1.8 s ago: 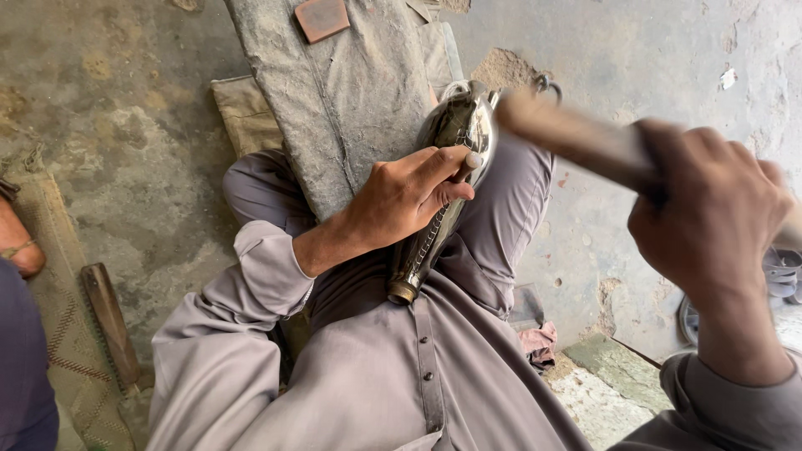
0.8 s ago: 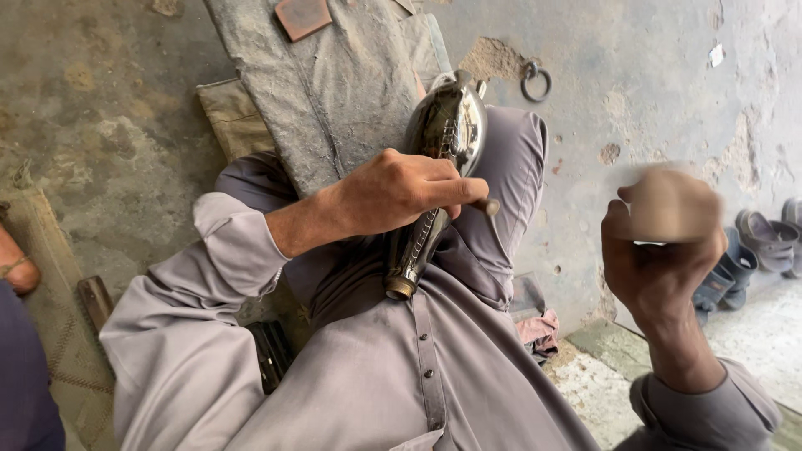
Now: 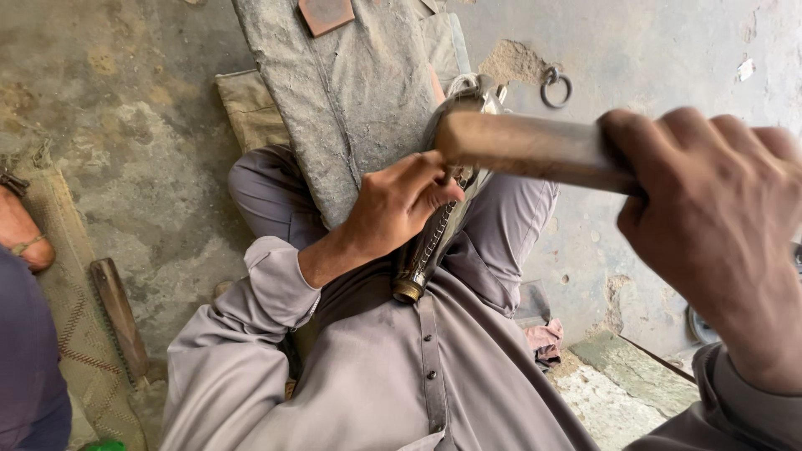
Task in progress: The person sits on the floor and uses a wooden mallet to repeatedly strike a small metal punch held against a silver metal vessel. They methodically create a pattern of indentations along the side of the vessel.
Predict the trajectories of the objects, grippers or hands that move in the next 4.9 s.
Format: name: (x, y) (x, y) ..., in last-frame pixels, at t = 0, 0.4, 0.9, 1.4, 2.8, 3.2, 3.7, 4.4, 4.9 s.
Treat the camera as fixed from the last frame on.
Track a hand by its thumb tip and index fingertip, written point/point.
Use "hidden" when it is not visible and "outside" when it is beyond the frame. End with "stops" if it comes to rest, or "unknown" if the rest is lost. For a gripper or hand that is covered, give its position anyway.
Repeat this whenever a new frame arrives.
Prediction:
wooden mallet: (614, 159) (627, 180) (710, 158) (605, 242) (627, 187) (610, 149) (615, 184) (617, 208) (634, 291)
small metal punch: (447, 175) (443, 177) (475, 182) (486, 215) (458, 200) (450, 177) (444, 182) (481, 204) (476, 256)
left hand: (461, 196)/(450, 163) (461, 195)/(447, 169) (476, 206)/(480, 170) (476, 216)/(494, 205) (462, 214)/(464, 193) (457, 200)/(451, 164) (461, 201)/(450, 173) (473, 222)/(482, 191) (466, 229)/(480, 241)
right hand: (643, 165)/(627, 131) (634, 182)/(641, 145) (641, 202)/(676, 172) (614, 229)/(623, 213) (627, 167)/(636, 160) (638, 163)/(630, 128) (625, 179)/(630, 167) (627, 194)/(631, 185) (591, 244)/(617, 247)

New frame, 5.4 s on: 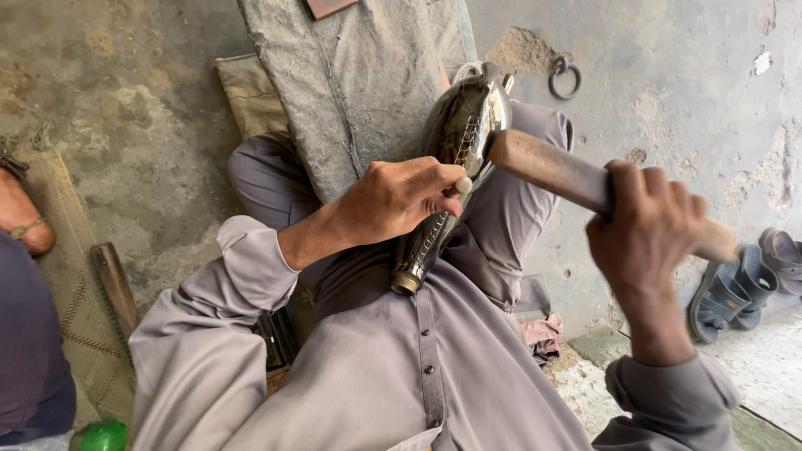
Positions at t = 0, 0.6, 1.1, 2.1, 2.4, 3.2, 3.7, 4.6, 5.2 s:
wooden mallet: (604, 192) (612, 154) (632, 165) (583, 211) (660, 205) (611, 180) (620, 199) (594, 193) (601, 184)
small metal punch: (457, 188) (446, 181) (456, 181) (448, 186) (461, 196) (430, 191) (464, 204) (453, 206) (438, 195)
left hand: (459, 210)/(460, 178) (457, 203)/(448, 168) (463, 205)/(457, 168) (453, 210)/(451, 184) (457, 215)/(467, 191) (450, 207)/(434, 186) (466, 223)/(464, 194) (454, 220)/(458, 195) (445, 218)/(438, 186)
right hand: (616, 173)/(618, 173) (636, 151)/(633, 144) (644, 145)/(659, 159) (592, 216)/(597, 199) (615, 192)/(621, 188) (622, 174)/(629, 175) (621, 193)/(629, 182) (605, 177)/(608, 173) (610, 184)/(618, 175)

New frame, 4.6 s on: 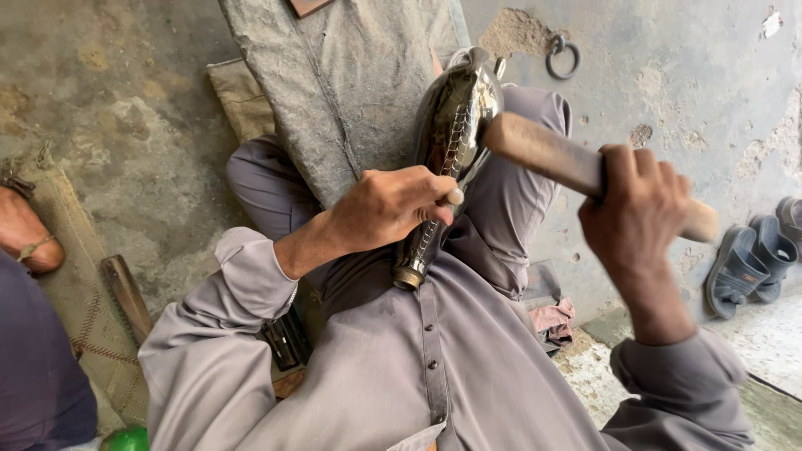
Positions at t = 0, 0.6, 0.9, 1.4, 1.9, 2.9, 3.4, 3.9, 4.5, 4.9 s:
wooden mallet: (597, 174) (601, 165) (605, 184) (615, 192) (606, 275) (595, 154) (607, 177) (593, 228) (582, 199) (590, 204)
small metal punch: (450, 198) (435, 188) (423, 204) (454, 209) (469, 256) (428, 198) (439, 200) (463, 227) (420, 202) (441, 230)
left hand: (453, 212)/(455, 187) (443, 210)/(434, 179) (442, 215)/(434, 202) (458, 226)/(464, 186) (453, 233)/(467, 238) (438, 215)/(428, 190) (451, 223)/(440, 193) (456, 225)/(467, 211) (433, 223)/(421, 204) (439, 236)/(443, 221)
right hand: (607, 158)/(609, 153) (611, 165)/(618, 155) (611, 176)/(617, 172) (611, 178)/(615, 170) (588, 213)/(614, 223) (581, 169)/(595, 150) (616, 164)/(619, 158) (580, 202)/(600, 200) (587, 193)/(597, 182) (581, 177)/(596, 171)

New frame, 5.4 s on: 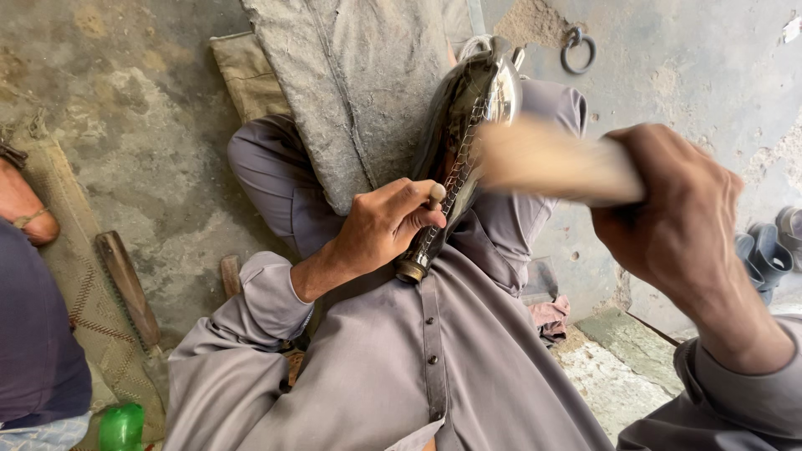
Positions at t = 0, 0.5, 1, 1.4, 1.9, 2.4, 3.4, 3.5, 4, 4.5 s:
wooden mallet: (608, 172) (585, 151) (594, 145) (595, 152) (613, 156) (699, 164) (611, 265) (622, 227) (668, 185) (614, 173)
small metal punch: (435, 198) (460, 260) (512, 219) (411, 171) (486, 182) (488, 184) (472, 219) (457, 186) (470, 202) (451, 184)
left hand: (444, 217)/(439, 190) (472, 261)/(471, 258) (521, 241)/(518, 215) (437, 198)/(419, 181) (486, 208)/(493, 164) (481, 209)/(490, 174) (466, 216)/(479, 219) (465, 211)/(459, 186) (471, 217)/(482, 192) (461, 210)/(455, 176)
right hand: (596, 177)/(603, 152) (548, 193)/(581, 171) (554, 169)/(568, 164) (551, 173)/(566, 163) (593, 197)/(620, 151) (634, 210)/(672, 169) (592, 242)/(631, 227) (610, 230)/(644, 200) (623, 202)/(637, 164) (624, 175)/(622, 132)

